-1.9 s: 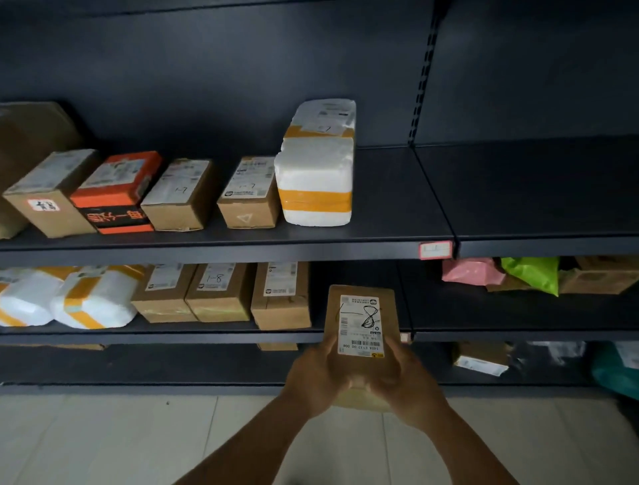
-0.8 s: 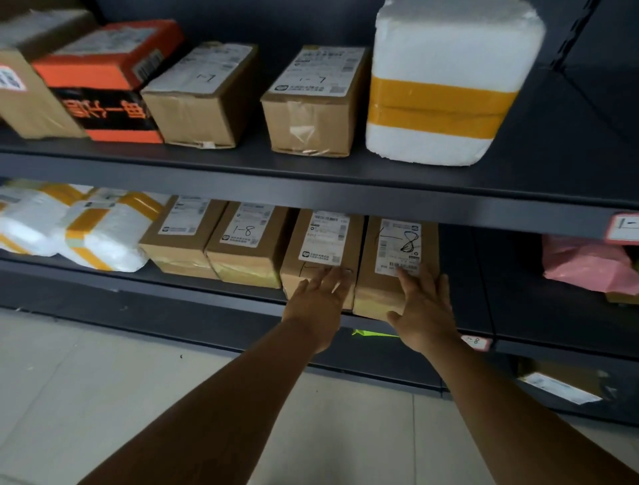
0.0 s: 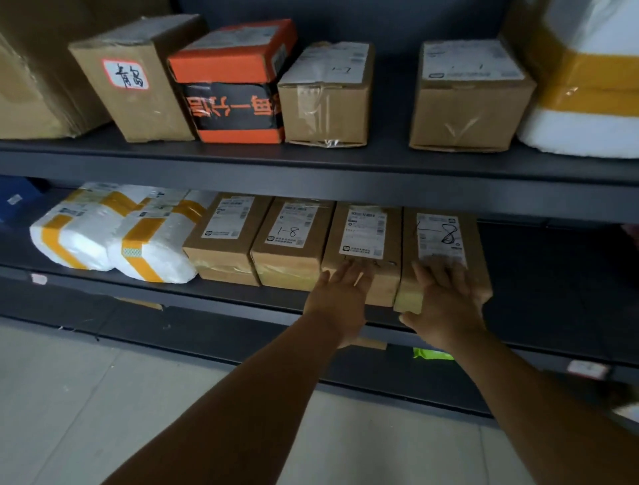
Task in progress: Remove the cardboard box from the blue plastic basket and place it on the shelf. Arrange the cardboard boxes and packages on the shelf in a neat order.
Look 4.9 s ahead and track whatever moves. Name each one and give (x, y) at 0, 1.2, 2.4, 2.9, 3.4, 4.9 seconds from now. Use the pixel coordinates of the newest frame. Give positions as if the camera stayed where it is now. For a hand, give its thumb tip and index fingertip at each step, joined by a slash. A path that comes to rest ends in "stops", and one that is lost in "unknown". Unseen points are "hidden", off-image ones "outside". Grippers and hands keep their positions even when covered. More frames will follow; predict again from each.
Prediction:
cardboard box marked with a large 8: (443, 260) hidden (429, 276) (426, 262) (415, 255) hidden
cardboard box with white shipping label: (364, 250) (298, 214) (353, 261) (352, 250) (347, 244) (351, 235)
cardboard box marked 1-8: (292, 243) (279, 247) (285, 243) (280, 238) (276, 235) (281, 212)
cardboard box with label and clear tape: (228, 238) (211, 233) (213, 219) stops
white foam package with crossed yellow tape: (160, 236) (160, 226) (156, 219) stops
white foam package with yellow tape: (85, 226) (106, 200) stops
cardboard box with red-bordered sticker: (140, 80) (140, 80) (140, 80) (140, 80) (140, 80) (164, 87)
left hand: (361, 308)/(372, 255) (156, 246)/(165, 215) (314, 269)/(335, 230) (322, 265)/(342, 230) (316, 259)/(334, 226) (24, 91)/outside
right hand: (398, 308)/(417, 250) (216, 249)/(200, 214) (374, 280)/(384, 222) (399, 275)/(404, 236) (391, 270)/(394, 229) (99, 121)/(87, 39)

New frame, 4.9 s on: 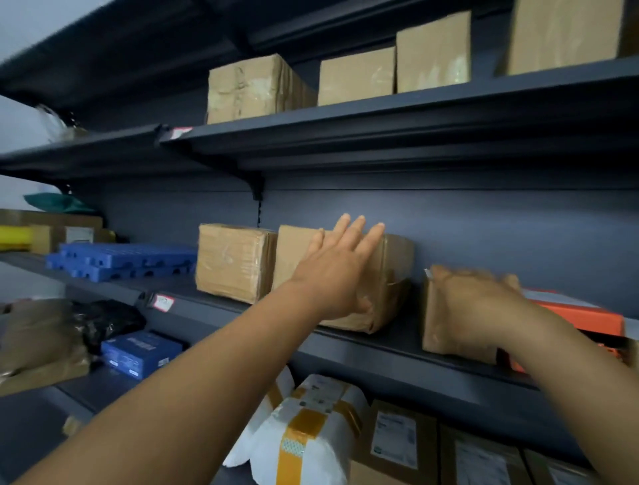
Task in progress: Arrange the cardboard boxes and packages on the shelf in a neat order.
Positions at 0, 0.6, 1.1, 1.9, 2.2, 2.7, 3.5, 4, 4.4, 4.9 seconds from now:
cardboard box with red-bordered sticker: (461, 315) (393, 298) (383, 295) (373, 293) stops
orange box with black tape: (569, 325) (569, 325) (569, 325) (569, 325) (569, 325) (569, 325) (569, 325) (488, 321) (447, 312) (436, 300)
small cardboard box marked 1-7: outside outside outside outside outside outside (596, 344) (523, 326) (493, 322) (489, 323)
small cardboard box with V-creased tape: outside outside outside outside outside outside outside outside (624, 349) (603, 329)
left hand: (370, 296)/(381, 215) (327, 272)/(345, 222) (327, 275)/(333, 222) outside/(637, 267) outside outside outside (630, 363)/outside (582, 349)/(593, 322) (558, 340)/(561, 278)
right hand: (428, 329)/(429, 277) (381, 297)/(372, 275) (368, 298)/(365, 263) outside outside outside outside outside outside outside

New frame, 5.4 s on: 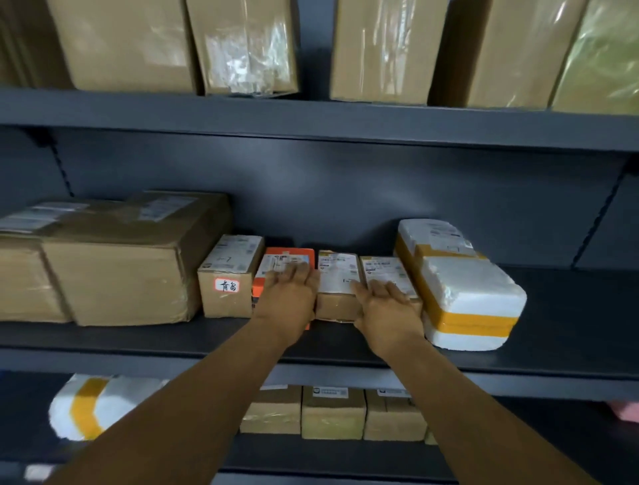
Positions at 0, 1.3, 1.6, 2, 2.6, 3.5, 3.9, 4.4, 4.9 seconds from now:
low cardboard box with small label: (125, 45) (125, 45) (125, 45) outside outside outside stops
narrow cardboard box with shiny tape: (245, 47) (245, 47) (248, 4) (249, 29) (184, 11) outside stops
tall narrow cardboard box: (387, 50) (387, 50) (381, 12) (336, 48) (281, 51) (274, 50) stops
cardboard box with wrinkled label: (514, 52) (514, 52) (514, 52) (514, 52) (514, 52) (514, 52) (514, 52) (495, 36) (428, 29)
cardboard box wrapped in yellowish tape: (602, 58) (602, 58) (602, 58) (602, 58) (602, 58) (602, 58) (614, 41) (584, 57) (518, 52)
left hand: (312, 305)/(318, 260) (302, 63)/outside outside outside outside outside outside outside (581, 24)/outside
right hand: (358, 316)/(354, 272) (311, 66)/outside (382, 8)/outside (355, 13)/outside (279, 14)/outside outside outside outside outside

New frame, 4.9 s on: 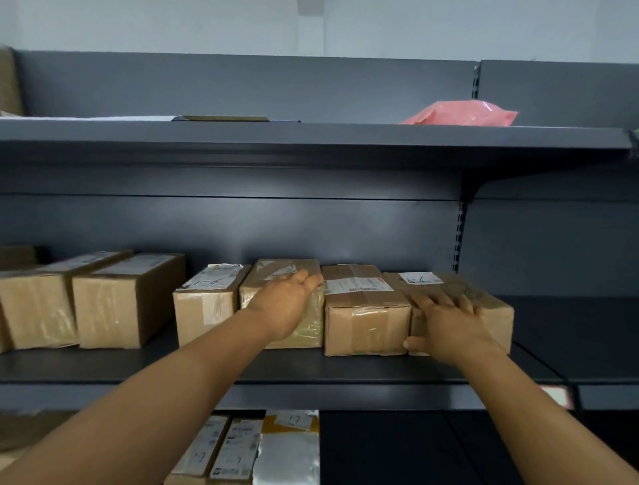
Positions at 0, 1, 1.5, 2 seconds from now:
cardboard box with wrinkled label: (211, 302) (181, 301) (190, 308) (195, 302)
cardboard box wrapped in yellowish tape: (284, 302) (257, 302) stops
cardboard box with wide label and brown tape: (363, 310) (330, 309) (340, 306) (340, 306)
wide flat cardboard box: (459, 310) (423, 314) (404, 315) (404, 315)
left hand: (298, 302)/(324, 269) (274, 313)/(288, 267) (195, 318)/(209, 266) (196, 313)/(211, 260)
right hand: (403, 338)/(411, 286) (344, 332)/(363, 278) (255, 318)/(254, 267) (258, 316)/(257, 266)

